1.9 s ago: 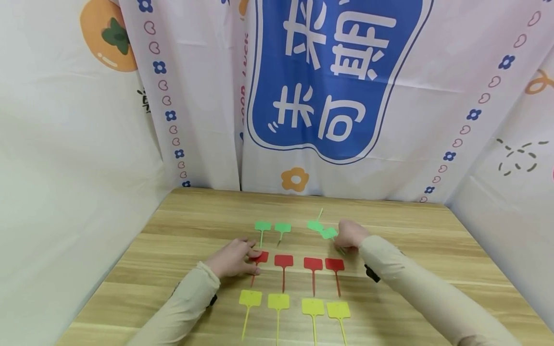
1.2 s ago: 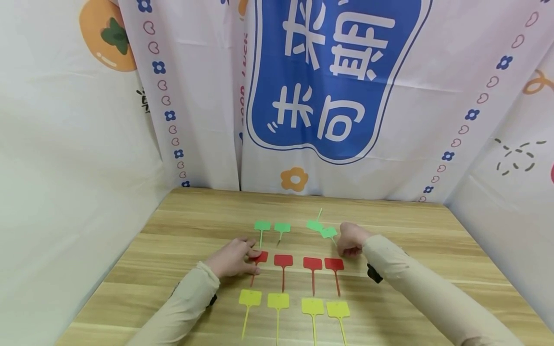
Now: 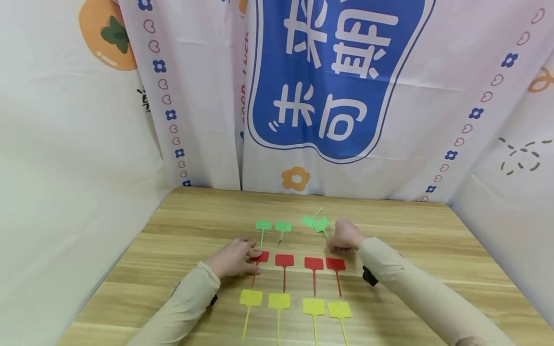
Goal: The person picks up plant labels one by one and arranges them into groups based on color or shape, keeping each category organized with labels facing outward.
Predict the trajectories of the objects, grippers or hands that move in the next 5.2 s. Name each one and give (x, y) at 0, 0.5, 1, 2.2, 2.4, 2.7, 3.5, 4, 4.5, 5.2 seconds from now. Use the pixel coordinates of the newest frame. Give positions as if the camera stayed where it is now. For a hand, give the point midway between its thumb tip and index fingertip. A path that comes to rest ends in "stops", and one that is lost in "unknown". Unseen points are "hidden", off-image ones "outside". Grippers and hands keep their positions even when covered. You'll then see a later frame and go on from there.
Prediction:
green plastic plant label: (322, 226) (314, 223) (311, 230) stops
right hand: (327, 248) (315, 247) (308, 245) (309, 245) (313, 237) (320, 219) (316, 211) (317, 214) (323, 215) (324, 218)

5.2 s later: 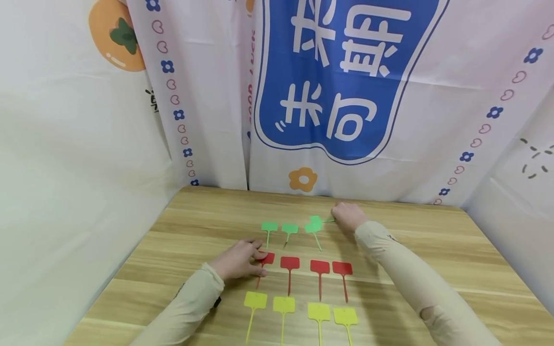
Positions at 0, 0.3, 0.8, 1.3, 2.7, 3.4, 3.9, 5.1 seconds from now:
green plastic plant label: (316, 221) (318, 222) (321, 221) (328, 220) (334, 204) (341, 210) (338, 224) (338, 229)
right hand: (331, 220) (334, 220) (340, 220) (345, 217) (347, 224) (345, 233) (344, 244) (338, 246)

